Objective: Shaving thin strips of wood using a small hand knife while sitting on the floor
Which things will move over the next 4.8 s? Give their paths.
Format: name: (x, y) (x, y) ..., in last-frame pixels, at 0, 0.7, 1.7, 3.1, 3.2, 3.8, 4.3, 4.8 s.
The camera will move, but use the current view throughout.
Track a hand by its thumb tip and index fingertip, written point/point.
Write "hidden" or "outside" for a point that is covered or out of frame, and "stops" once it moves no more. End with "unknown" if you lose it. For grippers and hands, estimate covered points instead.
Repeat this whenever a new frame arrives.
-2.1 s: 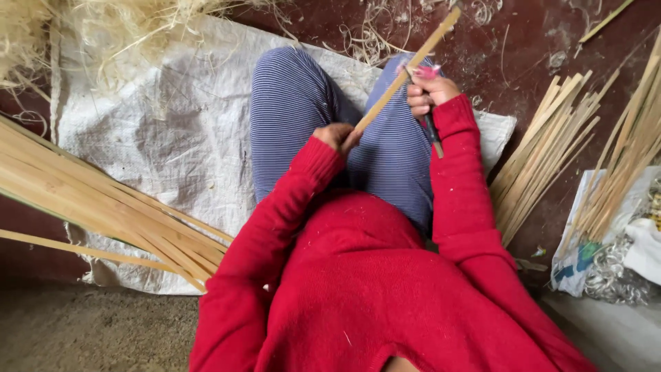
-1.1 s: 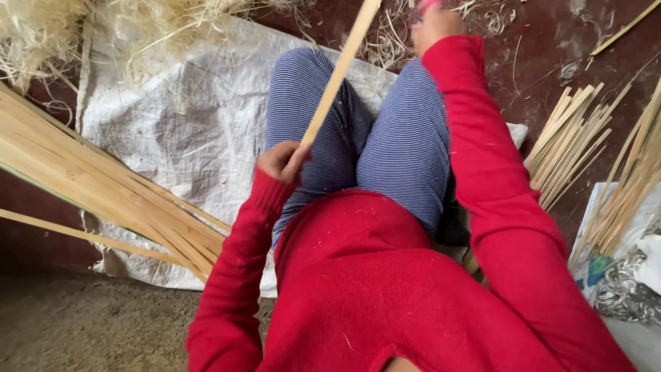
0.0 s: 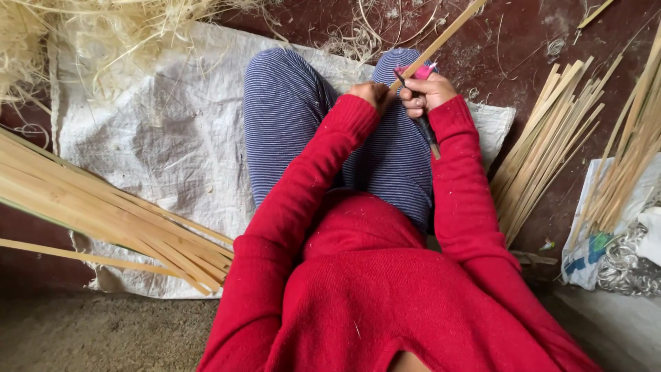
thin flat wood strip: (386, 98) (323, 161) (385, 93) (369, 95) (381, 89) (366, 106) (325, 149) (298, 189)
left hand: (397, 92)/(380, 105) (326, 164)/(322, 170) (397, 86)/(385, 96) (382, 86)/(374, 94) (393, 82)/(383, 90) (372, 108)/(365, 112) (328, 154)/(326, 157) (299, 193)/(298, 195)
right hand: (404, 83)/(398, 71) (403, 82)/(400, 74) (406, 78)/(403, 73) (414, 74)/(407, 70) (412, 74)/(421, 82) (399, 80)/(396, 71) stops

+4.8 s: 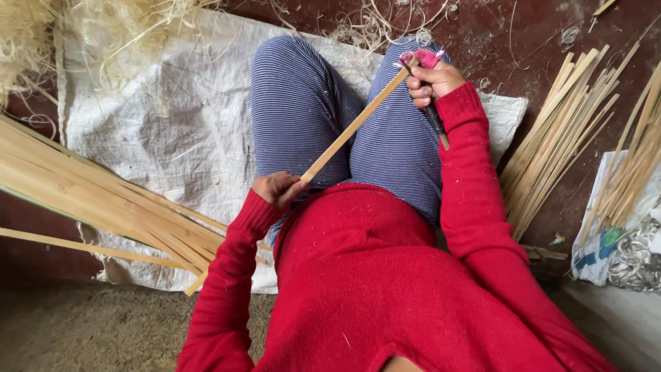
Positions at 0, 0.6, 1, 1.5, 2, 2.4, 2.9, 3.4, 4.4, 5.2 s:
thin flat wood strip: (304, 180) (286, 156) (382, 115) (403, 128) (373, 138) (355, 90) (343, 47) (335, 42) (348, 60) (346, 58)
small dark-handled knife: (430, 106) (430, 99) (432, 116) (439, 120) (436, 117) (413, 71) (389, 76) (378, 78) (391, 77) (387, 77)
clump of curly wood shavings: (370, 26) (370, 26) (370, 26) (382, 1) outside hidden hidden hidden hidden hidden
left hand: (305, 184)/(303, 187) (292, 149)/(293, 143) (380, 98)/(378, 98) (372, 67)/(405, 35) outside (360, 75)/(357, 79) (346, 50)/(347, 44) (342, 47)/(346, 42) (351, 56)/(355, 52) (360, 44)/(361, 49)
right hand: (410, 67)/(408, 60) (426, 45)/(408, 54) (428, 68)/(416, 78) (444, 86)/(426, 105) (445, 74)/(425, 92) (419, 11)/(401, 22) (375, 35)/(374, 37) (359, 40)/(352, 28) (368, 33)/(371, 31) (362, 42)/(365, 38)

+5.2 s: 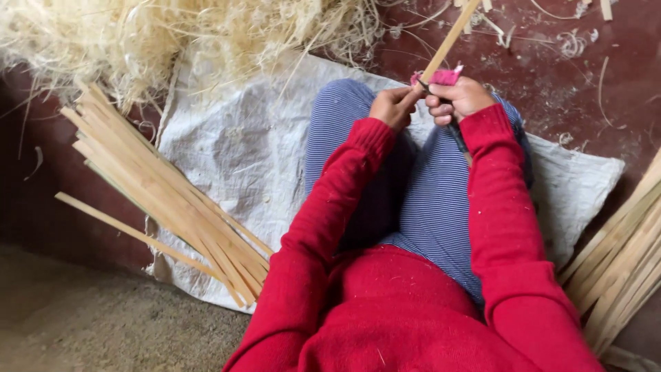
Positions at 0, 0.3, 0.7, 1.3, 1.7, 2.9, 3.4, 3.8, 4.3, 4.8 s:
thin flat wood strip: (408, 101) (396, 116) (318, 178) (375, 115) (340, 161) (416, 123) (383, 161) (361, 175) (376, 127) (415, 132)
small dark-handled knife: (448, 121) (444, 123) (480, 80) (416, 131) (438, 121) (481, 160) (558, 123) (568, 108) (527, 141) (484, 157)
left hand: (424, 90)/(425, 96) (404, 111)/(407, 116) (325, 172)/(331, 179) (381, 110)/(380, 108) (346, 161)/(346, 160) (424, 120)/(417, 120) (376, 169)/(372, 171) (351, 189)/(351, 188) (382, 129)/(379, 132) (422, 126)/(416, 134)
right hand: (426, 86)/(430, 82) (425, 85)/(430, 84) (473, 40)/(470, 35) (389, 100)/(378, 93) (412, 87)/(407, 77) (471, 104)/(453, 87) (544, 57)/(542, 40) (587, 38)/(593, 23) (531, 88)/(514, 60) (461, 112)/(462, 111)

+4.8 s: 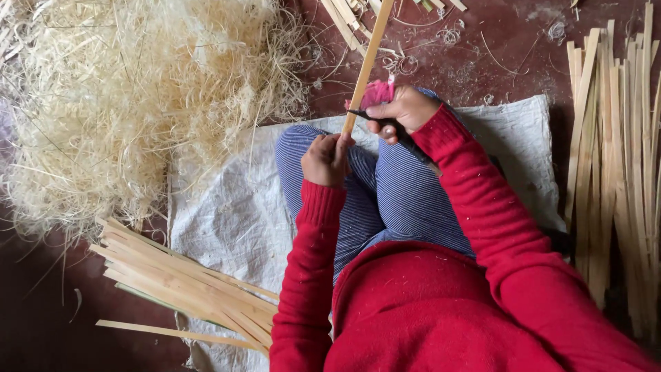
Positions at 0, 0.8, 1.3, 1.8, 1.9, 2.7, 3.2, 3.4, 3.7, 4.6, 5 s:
thin flat wood strip: (343, 139) (332, 193) (369, 138) (369, 137) (369, 138) (331, 205) (285, 225) (320, 176) (352, 149) (333, 200) (301, 216)
small dark-handled knife: (398, 133) (452, 88) (428, 128) (411, 130) (411, 129) (411, 130) (417, 117) (415, 126) (414, 134) (416, 131) (415, 124)
left hand: (347, 134)/(349, 143) (335, 191)/(339, 199) (377, 133)/(379, 139) (374, 132)/(372, 137) (373, 133)/(370, 138) (333, 207)/(331, 212) (292, 219)/(294, 228) (325, 170)/(325, 172) (357, 145)/(355, 148) (335, 200)/(336, 202) (306, 212)/(306, 224)
right hand: (363, 110)/(363, 110) (439, 46)/(434, 47) (411, 91)/(415, 99) (383, 112)/(386, 112) (384, 111)/(384, 108) (385, 107)/(387, 105) (401, 86)/(395, 84) (398, 93)/(387, 93) (393, 104)/(391, 105) (393, 105)/(391, 100) (398, 92)/(392, 90)

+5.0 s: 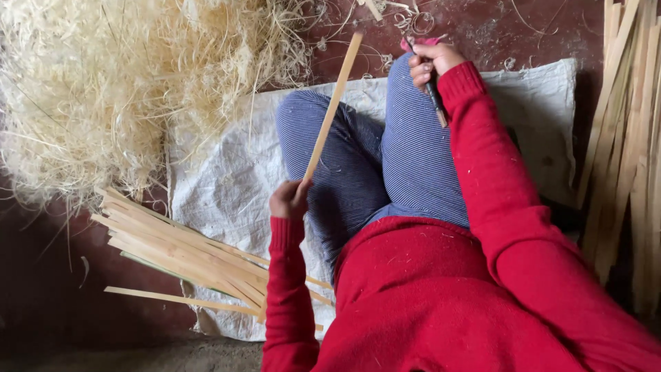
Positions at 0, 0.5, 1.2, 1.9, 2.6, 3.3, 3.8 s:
thin flat wood strip: (305, 184) (359, 111) (342, 161) (351, 154) (381, 188) (358, 125) (365, 111)
small dark-handled knife: (429, 85) (426, 95) (432, 93) (433, 105) (442, 99) (427, 112) (409, 127)
left hand: (310, 180)/(311, 192) (366, 105)/(364, 110) (345, 157)/(343, 160) (352, 154)/(346, 161) (363, 144)/(363, 136) (369, 110)/(371, 99) (374, 99)/(381, 93)
right hand: (412, 48)/(405, 45) (410, 60)/(403, 60) (408, 61)/(408, 58) (422, 51)/(410, 59) (436, 44)/(418, 51) (409, 78)/(404, 78) (382, 99)/(378, 83)

